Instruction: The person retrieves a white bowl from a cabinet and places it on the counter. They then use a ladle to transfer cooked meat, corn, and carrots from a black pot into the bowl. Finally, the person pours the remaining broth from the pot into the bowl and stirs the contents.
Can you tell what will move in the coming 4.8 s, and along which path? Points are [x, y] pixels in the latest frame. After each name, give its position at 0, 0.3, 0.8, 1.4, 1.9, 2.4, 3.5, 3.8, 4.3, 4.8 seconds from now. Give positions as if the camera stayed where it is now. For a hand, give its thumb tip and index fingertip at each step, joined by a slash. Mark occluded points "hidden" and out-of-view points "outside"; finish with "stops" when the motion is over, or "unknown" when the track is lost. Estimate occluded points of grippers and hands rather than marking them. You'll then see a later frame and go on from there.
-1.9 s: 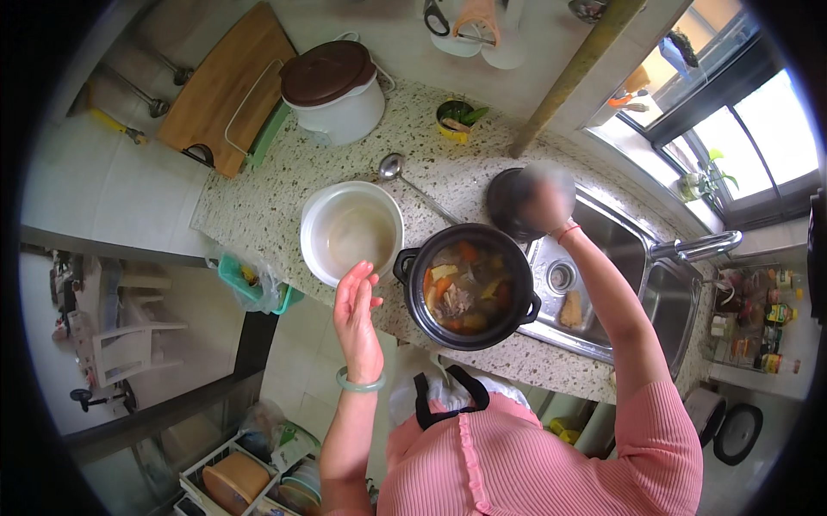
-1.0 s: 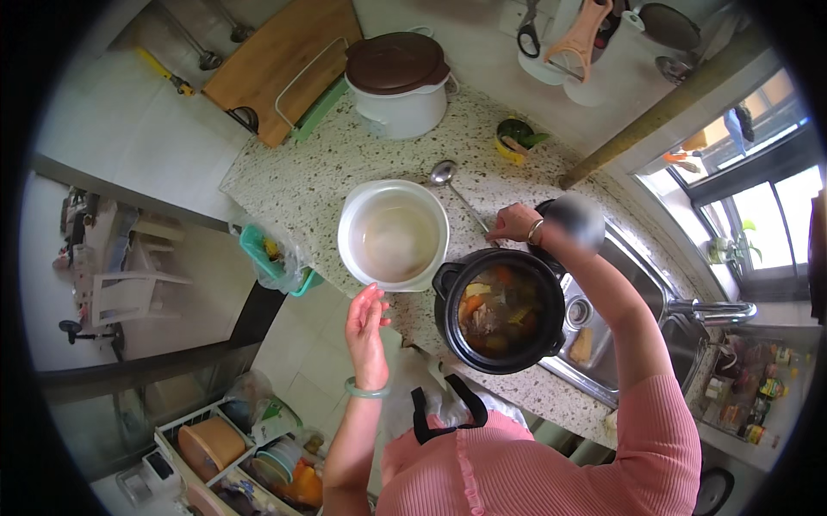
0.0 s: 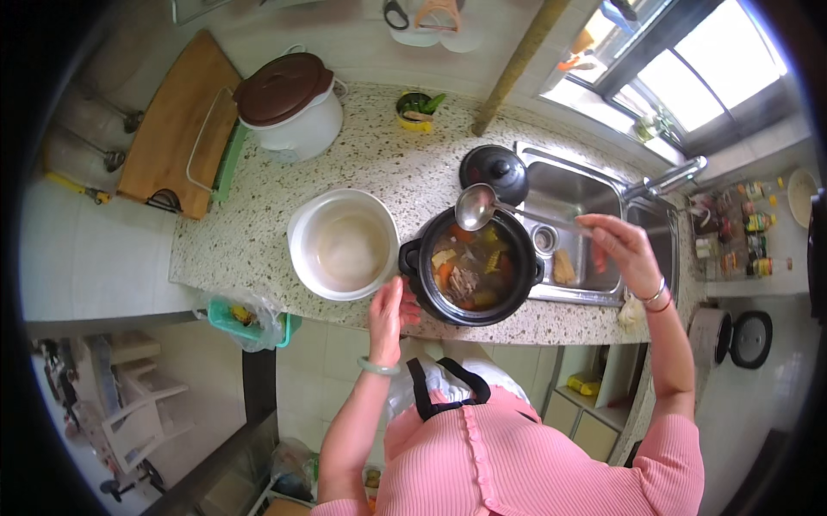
metal ladle: [514, 212] [536, 226] [508, 198] [463, 162] [476, 236] [451, 254] [466, 272] [460, 254] [463, 265] [445, 271]
black clay pot: [472, 266] [472, 264] [468, 276] [456, 261] stops
pale meat bone: hidden hidden hidden hidden hidden hidden [434, 261] [436, 252] [451, 260] [461, 248]
left hand: [396, 278]/[404, 286] [406, 262]/[409, 277] [410, 312]/[415, 324] [418, 323]/[427, 328] [407, 315]/[414, 323] [384, 308]/[393, 309] [344, 290]/[337, 278] [335, 296]/[333, 283] [321, 294]/[306, 281] [323, 291]/[296, 276]
right hand: [593, 231]/[579, 220] [569, 272]/[559, 260] [548, 241]/[536, 230] [516, 191]/[502, 184] [520, 278]/[513, 263] [472, 299]/[467, 280] [482, 274]/[477, 271] [508, 246]/[492, 251] [530, 241]/[515, 255] [558, 227]/[539, 242]

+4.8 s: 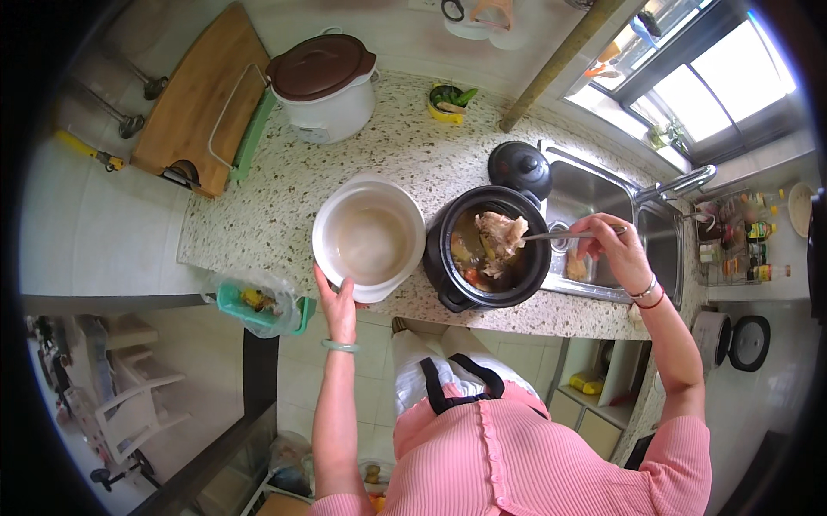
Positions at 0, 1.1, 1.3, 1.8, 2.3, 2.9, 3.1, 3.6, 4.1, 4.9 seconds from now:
metal ladle: [538, 236] [371, 228] [365, 241] [365, 228] [520, 227] [514, 265] [510, 260] [524, 265] [539, 253] [546, 237]
pale meat bone: [500, 233] [360, 230] [355, 248] stops
pinkish meat chunk: hidden hidden hidden hidden hidden hidden hidden [496, 273] [505, 260] [508, 242]
left hand: [348, 276]/[318, 260] [346, 286]/[328, 272] [347, 286]/[330, 271] [345, 286]/[327, 272] [388, 290]/[387, 280] [442, 297]/[434, 297] [441, 298]/[433, 297] [442, 298]/[434, 296] [441, 298]/[433, 295] [426, 285]/[430, 278]
right hand: [594, 217]/[575, 230] [390, 238]/[385, 233] [391, 275]/[389, 266] [401, 260]/[392, 249] [576, 265]/[564, 258] [539, 289]/[531, 282] [541, 282]/[533, 279] [553, 248]/[541, 262] [573, 238]/[558, 253] [597, 209]/[579, 226]

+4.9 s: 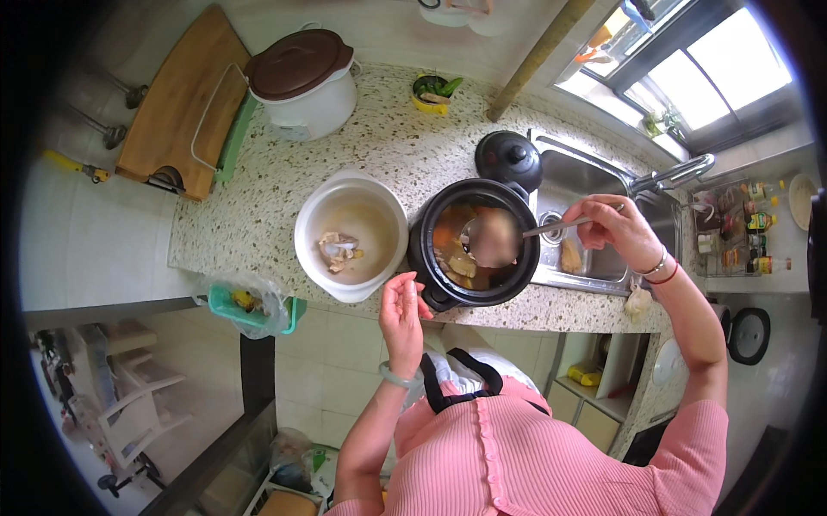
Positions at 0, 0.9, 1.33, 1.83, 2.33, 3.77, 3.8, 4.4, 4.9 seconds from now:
metal ladle: [532, 232] [355, 216] [343, 223] [493, 202] [488, 263] [514, 249] [513, 249] [460, 211] [376, 240]
pinkish meat chunk: [494, 237] [352, 219] [349, 223] [344, 218] stops
scoop of corn and carrot: hidden hidden hidden hidden hidden [476, 252] [475, 252] [412, 224] [368, 241]
left hand: [409, 283]/[414, 276] [364, 302]/[370, 296] [369, 302]/[374, 296] [407, 294]/[404, 289] [421, 295]/[410, 292] [399, 284]/[403, 252] [400, 284]/[404, 251] [362, 281]/[366, 245] [333, 299]/[332, 270]
right hand: [587, 202]/[568, 221] [365, 207]/[368, 209] [383, 261]/[378, 252] [561, 250]/[547, 241] [505, 307]/[509, 299] [569, 233]/[550, 246] [570, 231]/[551, 245] [525, 169]/[506, 193] [386, 242]/[392, 239]

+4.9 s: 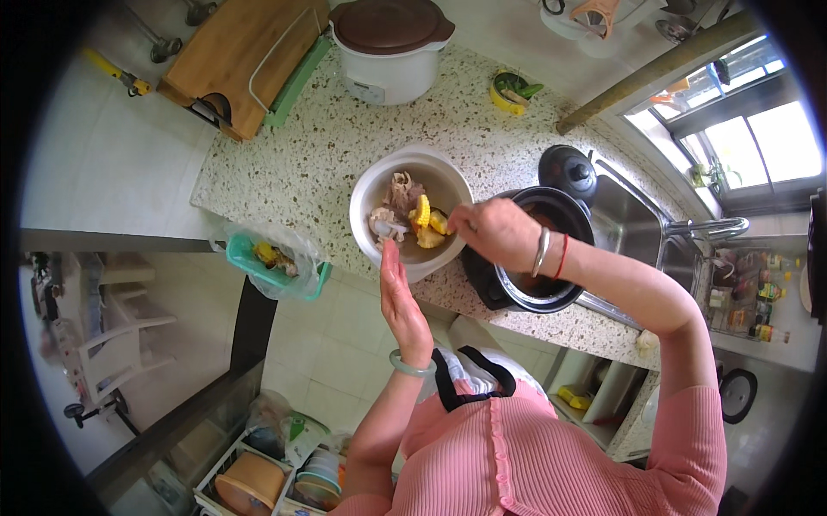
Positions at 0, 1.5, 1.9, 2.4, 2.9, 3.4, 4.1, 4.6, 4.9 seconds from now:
metal ladle: [446, 223] [550, 241] [549, 242] [550, 239] [549, 240] [551, 242] [552, 250] [546, 262] [545, 262]
left hand: [388, 275]/[388, 244] [477, 283]/[460, 255] stops
right hand: [457, 228]/[461, 226] [568, 283]/[561, 266] [574, 291]/[568, 276] [564, 285]/[559, 267] [564, 284]/[562, 272] [566, 284]/[567, 275] [576, 276]/[571, 276] [573, 271]/[566, 278] [574, 270]/[563, 279]

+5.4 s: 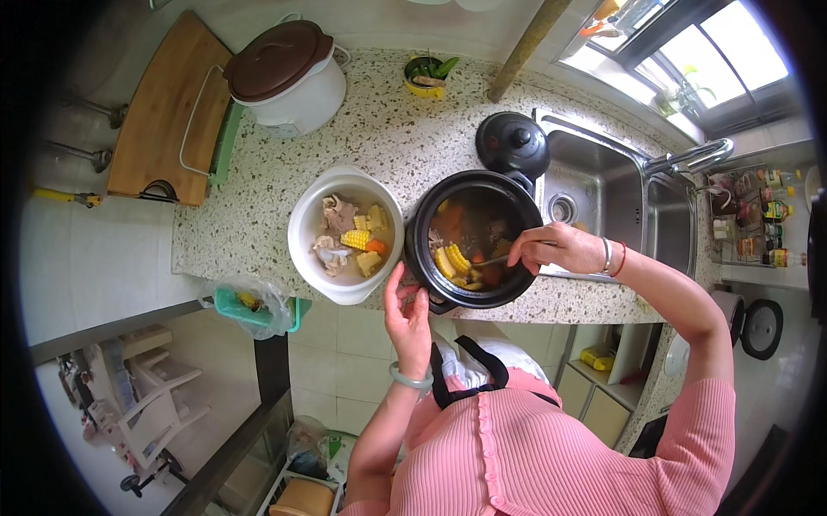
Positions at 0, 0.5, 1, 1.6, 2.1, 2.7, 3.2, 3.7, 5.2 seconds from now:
metal ladle: [488, 262] [503, 255] [512, 244] [364, 217] [350, 240] [448, 190] [505, 227] [514, 235] [502, 264]
scoop of corn cob pieces: [452, 262] [462, 257] [474, 242] [352, 214] [344, 230] stops
left hand: [425, 290]/[401, 265] [413, 286]/[404, 265] [404, 280]/[407, 257] [348, 296]/[342, 274] [349, 303]/[341, 283] [388, 290]/[379, 273] [421, 289]/[402, 270] stops
right hand: [527, 249]/[516, 263] [548, 242]/[536, 257] [587, 218]/[566, 238] [403, 184]/[394, 203] [387, 294]/[386, 283] [565, 202]/[533, 214] [525, 266]/[514, 242] [543, 259]/[536, 256] [541, 249]/[525, 262]

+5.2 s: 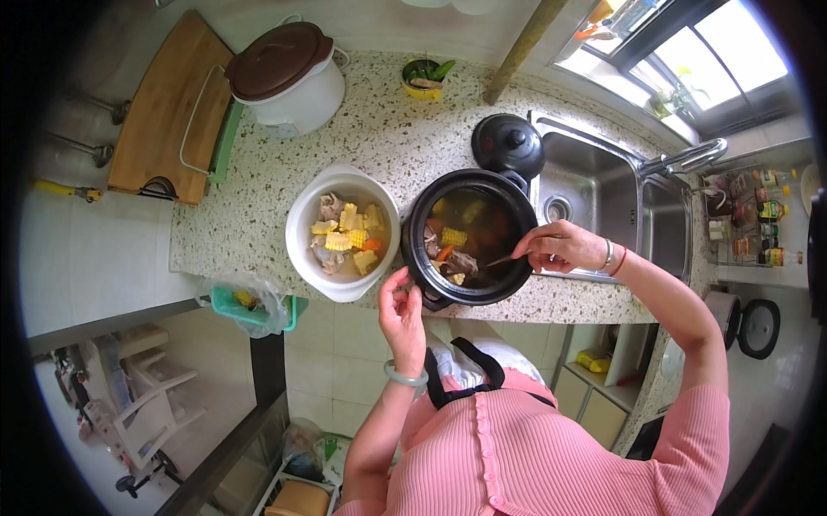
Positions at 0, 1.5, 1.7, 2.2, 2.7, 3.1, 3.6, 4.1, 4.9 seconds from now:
metal ladle: [496, 262] [404, 202] [377, 214] [368, 233] [364, 216] [501, 217] [474, 250] [463, 259] [499, 250]
meat chunk with corn piece: [459, 267] [379, 214] [358, 224] [362, 239] stops
brown meat chunk: hidden hidden hidden hidden hidden [431, 242] [431, 242] [431, 242] [461, 243]
left hand: [418, 288]/[403, 270] [360, 286]/[351, 263] [346, 290]/[338, 270] [350, 289]/[339, 271] [356, 290]/[346, 271] [399, 286]/[386, 269] [416, 291]/[395, 271] [417, 288]/[399, 268] [391, 280]/[396, 253]
right hand: [535, 247]/[519, 259] [470, 151]/[452, 175] [406, 178]/[399, 196] [396, 282]/[392, 269] [416, 250]/[404, 240] [588, 234]/[565, 238] [483, 281]/[482, 269] [486, 274]/[478, 273] [555, 248]/[535, 258]

